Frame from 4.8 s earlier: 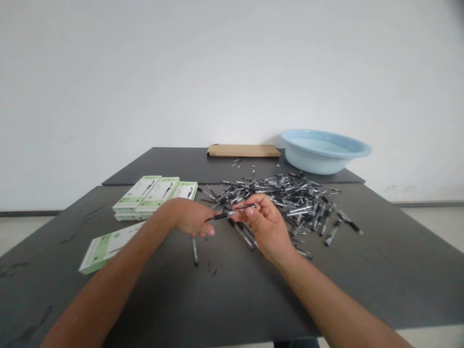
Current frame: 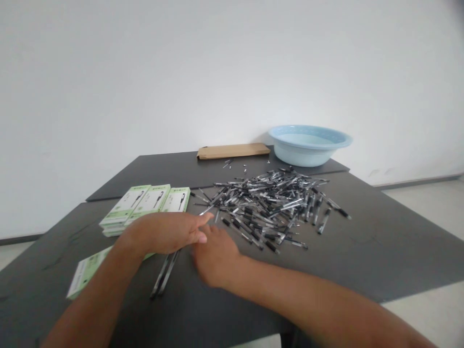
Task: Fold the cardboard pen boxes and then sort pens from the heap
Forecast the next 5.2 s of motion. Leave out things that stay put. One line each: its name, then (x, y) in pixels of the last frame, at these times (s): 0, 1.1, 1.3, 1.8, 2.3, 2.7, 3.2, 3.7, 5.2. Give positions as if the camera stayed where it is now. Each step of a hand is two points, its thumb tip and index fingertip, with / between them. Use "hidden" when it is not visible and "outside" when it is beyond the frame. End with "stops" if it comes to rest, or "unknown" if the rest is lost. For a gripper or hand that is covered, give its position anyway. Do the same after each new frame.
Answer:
clear pen with black grip: hidden hidden hidden (249, 199) (241, 220) (229, 228) (230, 223) (223, 226) (215, 226)
left hand: (204, 236)/(211, 216) (213, 250)/(220, 233) (213, 252)/(219, 235) (215, 252)/(220, 238) (209, 243)/(214, 230) (217, 241)/(221, 227) (231, 244)/(227, 243) (219, 242)/(225, 219) (209, 243)/(216, 222)
right hand: (198, 254)/(195, 240) (244, 226)/(247, 221) (244, 222)/(247, 220) (252, 203)/(247, 199) (239, 227)/(230, 225) (233, 219)/(233, 222) (229, 225)/(231, 221) (251, 203)/(245, 200) (275, 182)/(269, 183)

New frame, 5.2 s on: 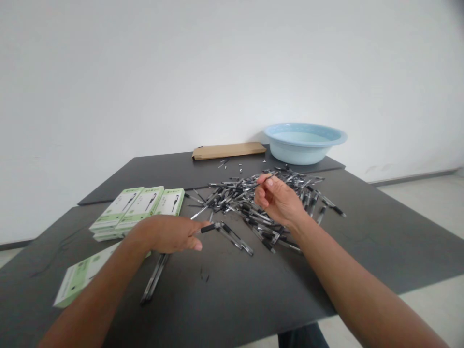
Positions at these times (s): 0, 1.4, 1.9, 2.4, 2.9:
clear pen with black grip: (207, 228) (203, 228) (202, 228) (198, 226) (198, 226)
left hand: (201, 246)/(209, 224) (197, 244)/(203, 229) (196, 244)/(200, 238) (197, 244)/(203, 236) (196, 244)/(196, 239)
right hand: (266, 181)/(260, 182) (240, 220)/(229, 218) (231, 224)/(216, 220) (221, 245)/(205, 244) (223, 242)/(210, 243)

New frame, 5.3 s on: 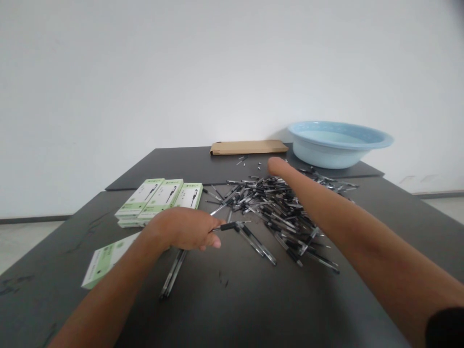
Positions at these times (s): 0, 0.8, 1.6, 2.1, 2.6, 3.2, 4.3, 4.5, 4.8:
small silver pen tip: hidden (250, 213) (247, 220) (245, 223) (247, 225) (245, 230) stops
left hand: (217, 244)/(220, 235) (218, 241)/(208, 247) (218, 242)/(213, 246) (217, 244)/(220, 243) (214, 243)/(222, 239) (218, 247)/(226, 237) (217, 248)/(222, 244) (218, 249)/(222, 244) (219, 249)/(220, 249)

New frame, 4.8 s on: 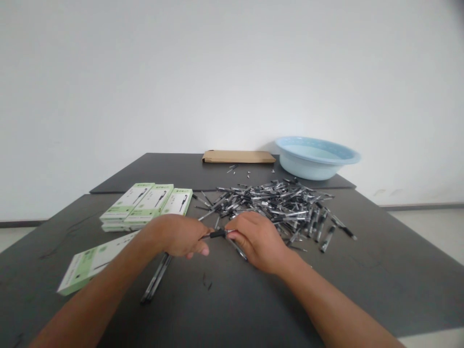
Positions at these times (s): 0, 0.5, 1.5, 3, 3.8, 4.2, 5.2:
left hand: (205, 251)/(205, 252) (203, 253)/(204, 254) (202, 256)/(205, 255) (202, 249)/(209, 242) (202, 249)/(206, 247) (203, 251)/(202, 252) (200, 243)/(190, 252)
right hand: (229, 237)/(227, 236) (228, 241)/(227, 239) (228, 246)/(227, 242) (303, 201)/(301, 195) (308, 193)/(308, 192) (302, 200)/(302, 198) (291, 185)/(291, 176)

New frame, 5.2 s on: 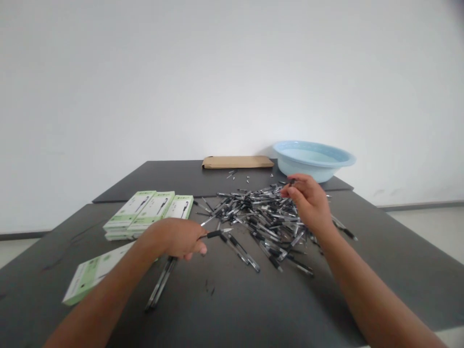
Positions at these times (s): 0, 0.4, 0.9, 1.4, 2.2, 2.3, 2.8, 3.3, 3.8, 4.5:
clear pen with black grip: (213, 234) (209, 226) (215, 228) (215, 232) (216, 239) (221, 241) (224, 235) (221, 245) (184, 276) (171, 276)
clear pen cap with black clip: (289, 185) (247, 212) (237, 220) (231, 227) (233, 235) (238, 236) (239, 228) (234, 222) hidden hidden
left hand: (203, 248)/(193, 257) (201, 243)/(191, 254) (205, 245)/(197, 255) (206, 251)/(198, 258) (205, 255)/(213, 245) (206, 257)/(207, 253) (219, 256)/(219, 254) (208, 253)/(213, 226) (204, 257)/(211, 229) (204, 251)/(210, 228)
right hand: (288, 188)/(288, 180) (244, 212)/(248, 211) (236, 222)/(240, 219) (228, 231)/(229, 229) (230, 241)/(229, 235) (228, 243)/(227, 238) (230, 238)/(225, 233) (229, 224)/(231, 229) (202, 250)/(204, 248) (223, 240)/(226, 236)

